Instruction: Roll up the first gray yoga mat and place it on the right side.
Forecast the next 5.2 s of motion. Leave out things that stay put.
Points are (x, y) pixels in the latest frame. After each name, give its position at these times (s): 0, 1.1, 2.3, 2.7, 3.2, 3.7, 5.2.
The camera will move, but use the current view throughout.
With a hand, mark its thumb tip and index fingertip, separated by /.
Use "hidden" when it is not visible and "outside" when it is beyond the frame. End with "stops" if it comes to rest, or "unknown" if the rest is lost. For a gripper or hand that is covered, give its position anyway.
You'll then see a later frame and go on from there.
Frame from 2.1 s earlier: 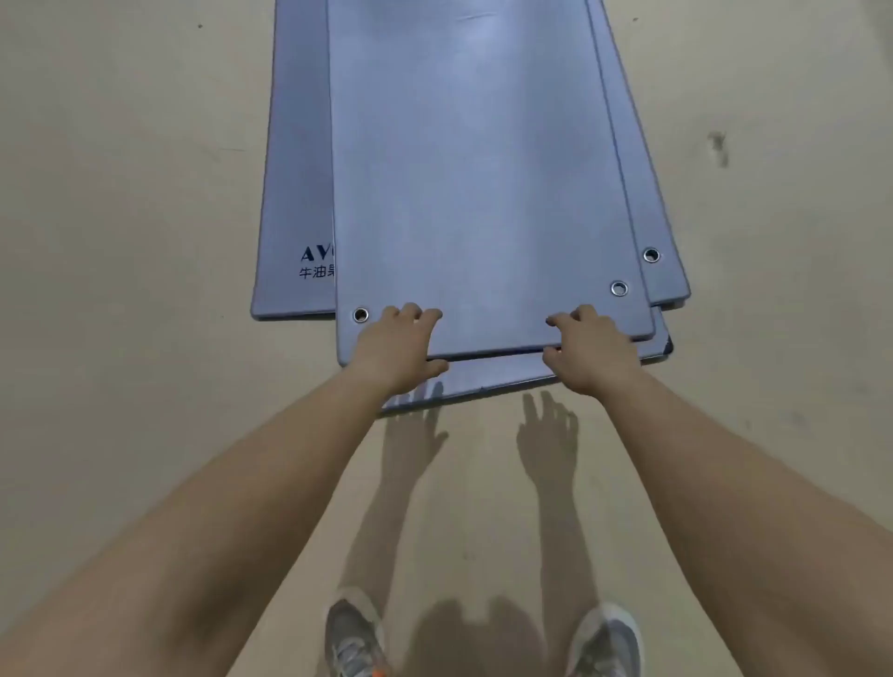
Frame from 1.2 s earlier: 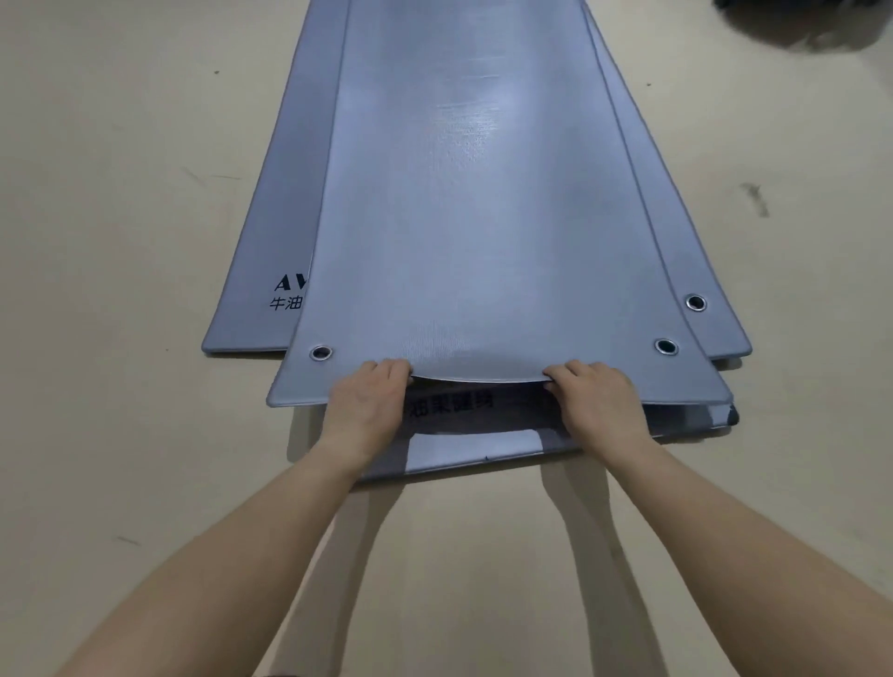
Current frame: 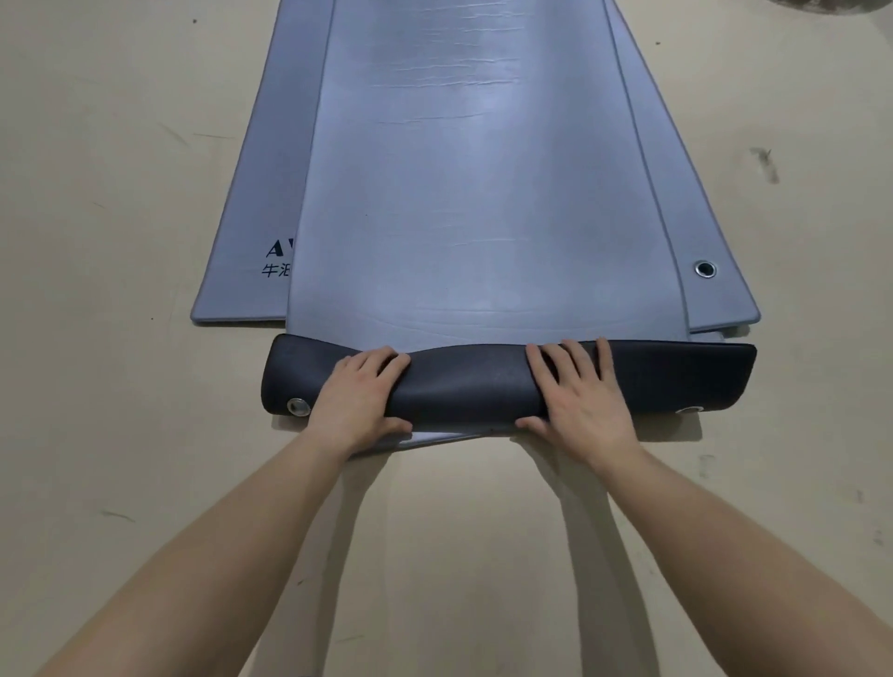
gray yoga mat with black underside: (488, 265) (491, 279) (507, 243) (488, 233) (487, 199) (486, 198) (491, 185)
left hand: (411, 428)/(404, 358) (442, 406)/(433, 359) (448, 354)/(459, 267) (455, 297)/(459, 231) (437, 275)/(460, 192) (448, 250)/(437, 185) (450, 227)/(445, 154)
right hand: (517, 424)/(538, 350) (534, 413)/(547, 376) (540, 337)/(522, 279) (527, 324)/(516, 241) (510, 296)/(528, 208) (519, 255)/(515, 189) (537, 242)/(525, 146)

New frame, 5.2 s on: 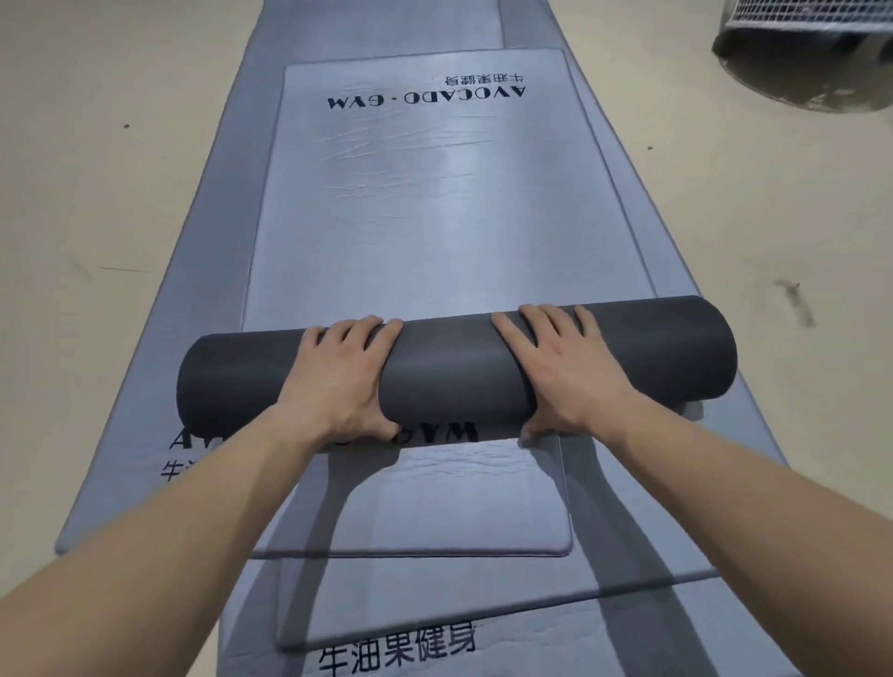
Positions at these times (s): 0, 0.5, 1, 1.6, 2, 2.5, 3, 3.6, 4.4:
gray yoga mat with black underside: (458, 356) (465, 436) (457, 390) (446, 334) (459, 321) (456, 329) (451, 352) (438, 323) (441, 341)
left hand: (402, 430)/(397, 323) (390, 531)/(405, 426) (431, 448)/(423, 359) (413, 291)/(391, 283) (450, 302)/(402, 281) (414, 390)/(405, 307) (395, 425)/(403, 316) (401, 379)/(399, 280) (403, 430)/(392, 299)
right hand: (520, 446)/(499, 316) (529, 523)/(507, 402) (473, 455)/(495, 353) (458, 319)/(484, 292) (449, 272)/(472, 271) (519, 388)/(492, 293) (499, 425)/(483, 293) (469, 387)/(461, 271) (495, 412)/(471, 294)

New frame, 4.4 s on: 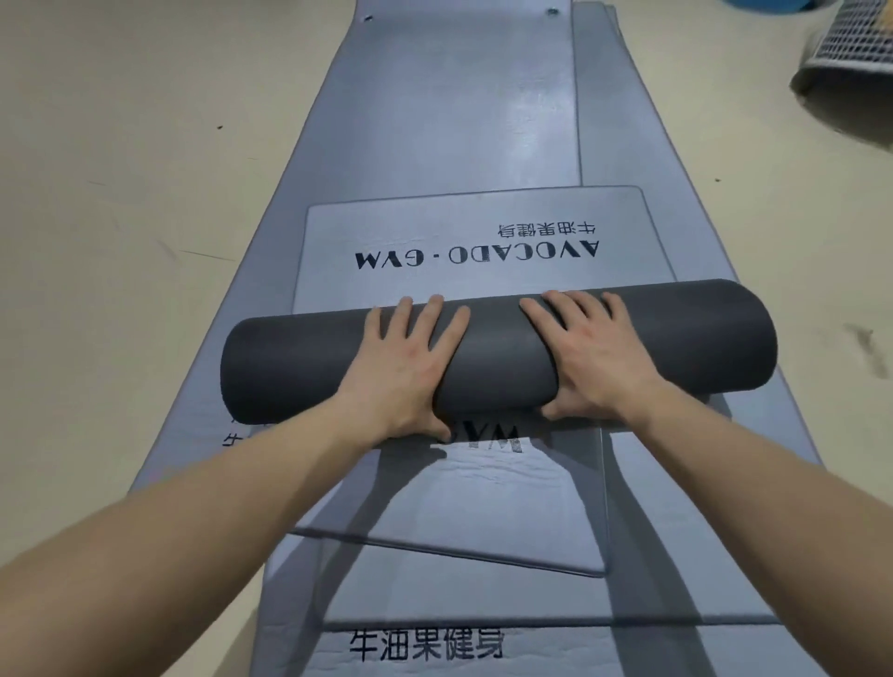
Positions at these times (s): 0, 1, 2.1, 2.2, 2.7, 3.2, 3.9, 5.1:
gray yoga mat with black underside: (498, 349) (489, 292) (525, 358) (535, 372) (874, 401) outside outside outside
left hand: (453, 430)/(456, 304) (447, 385)/(435, 257) (494, 402)/(447, 355) (510, 409)/(451, 368) (760, 435)/(677, 338) outside outside (881, 183)/(877, 173)
right hand: (544, 423)/(530, 307) (523, 376)/(514, 258) (574, 402)/(552, 278) (595, 391)/(613, 282) (751, 362)/(757, 342) outside outside outside

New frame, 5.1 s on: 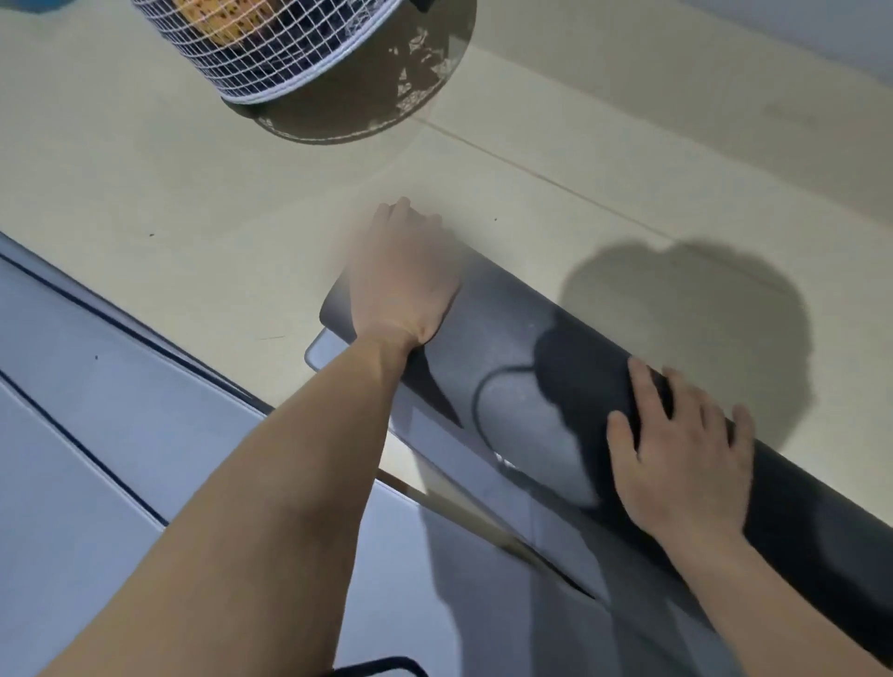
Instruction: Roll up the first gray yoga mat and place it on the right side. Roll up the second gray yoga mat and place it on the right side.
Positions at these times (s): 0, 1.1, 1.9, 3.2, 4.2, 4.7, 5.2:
gray yoga mat with black underside: (572, 426) outside outside hidden hidden hidden hidden
gray yoga mat with black underside: (56, 530) (56, 530) (56, 530) outside (258, 640) (278, 626) (291, 646)
left hand: (448, 264)/(431, 224) (682, 445)/(669, 373) (632, 495)/(610, 440) outside outside outside outside
right hand: (615, 406)/(640, 360) (736, 501)/(770, 449) (667, 514)/(670, 456) outside outside outside outside

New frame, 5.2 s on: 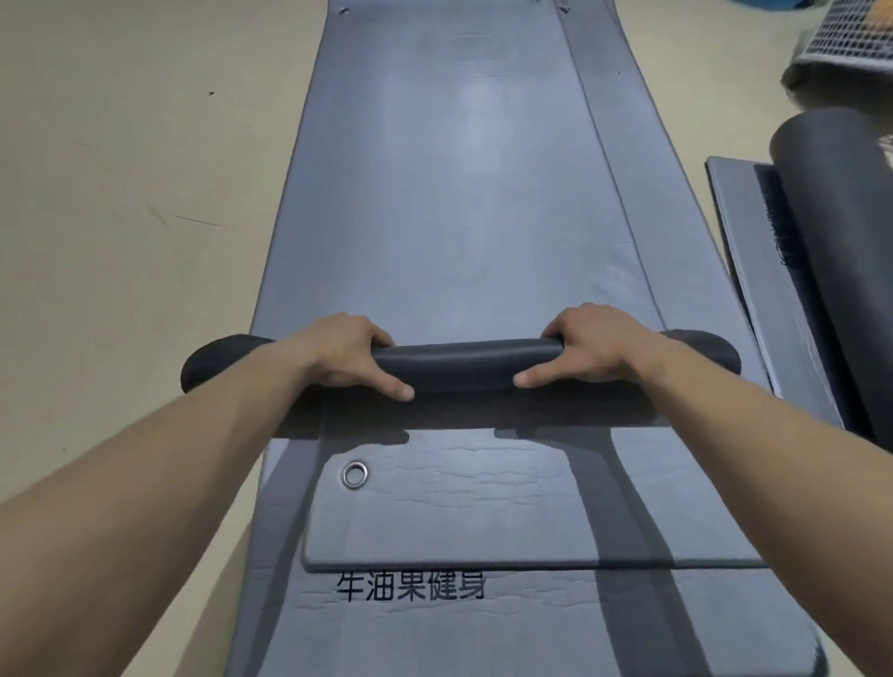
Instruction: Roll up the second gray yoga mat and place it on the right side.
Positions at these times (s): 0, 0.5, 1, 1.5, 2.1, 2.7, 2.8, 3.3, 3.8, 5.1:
gray yoga mat with black underside: (460, 272) (462, 284) (462, 287) (458, 315) (459, 319) (462, 303) (462, 302) (469, 330) (467, 295) (467, 311)
left hand: (414, 395)/(394, 369) (419, 323)/(398, 298) (429, 377)/(424, 278) (414, 387)/(425, 320) (419, 374)/(398, 331) (419, 376)/(417, 270) (414, 362)/(421, 267) (422, 382)/(432, 320) (446, 335)/(426, 266) (437, 359)/(429, 265)
right hand: (512, 380)/(554, 372) (506, 369)/(535, 335) (509, 371)/(509, 282) (506, 389)/(501, 318) (498, 390)/(498, 299) (508, 394)/(514, 281) (509, 370)/(510, 270) (521, 399)/(521, 308) (502, 348)/(514, 251) (521, 354)/(509, 289)

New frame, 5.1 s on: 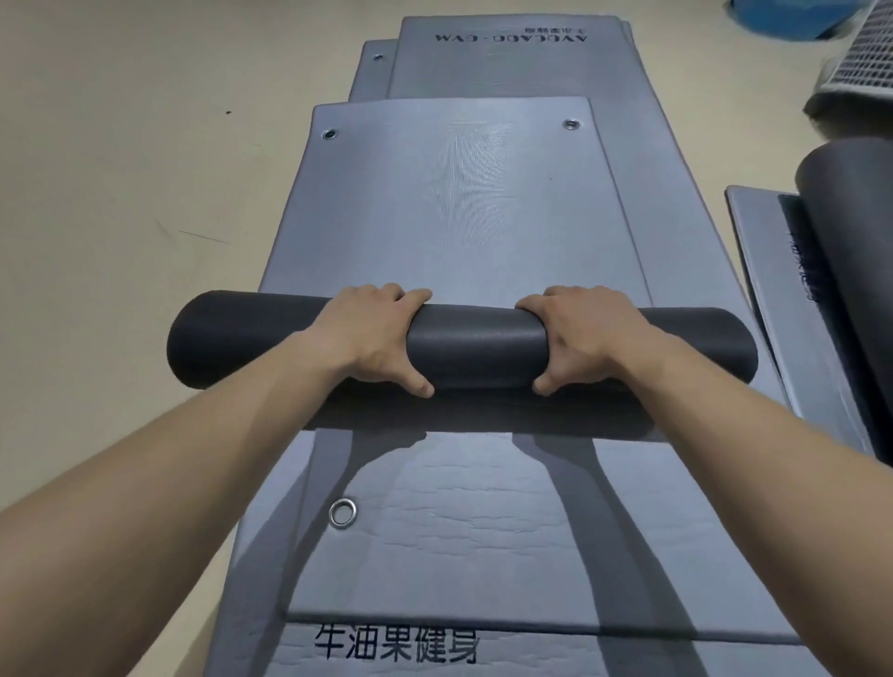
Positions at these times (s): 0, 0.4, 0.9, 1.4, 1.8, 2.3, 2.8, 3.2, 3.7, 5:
gray yoga mat with black underside: (472, 339) (468, 337) (467, 306) (466, 336) (466, 325) (472, 352) (466, 324) (464, 300) (475, 338) (463, 331)
left hand: (437, 391)/(433, 290) (454, 369)/(431, 301) (436, 347)/(415, 242) (425, 396)/(419, 293) (433, 399)/(433, 282) (422, 397)/(436, 322) (432, 374)/(417, 279) (424, 372)/(411, 254) (422, 373)/(431, 293) (485, 294)/(407, 308)
right hand: (527, 389)/(516, 318) (509, 414)/(533, 298) (506, 386)/(528, 266) (507, 412)/(521, 291) (504, 378)/(506, 290) (505, 404)/(511, 336) (467, 352)/(499, 270) (505, 366)/(507, 255) (508, 430)/(528, 305) (553, 290)/(566, 243)

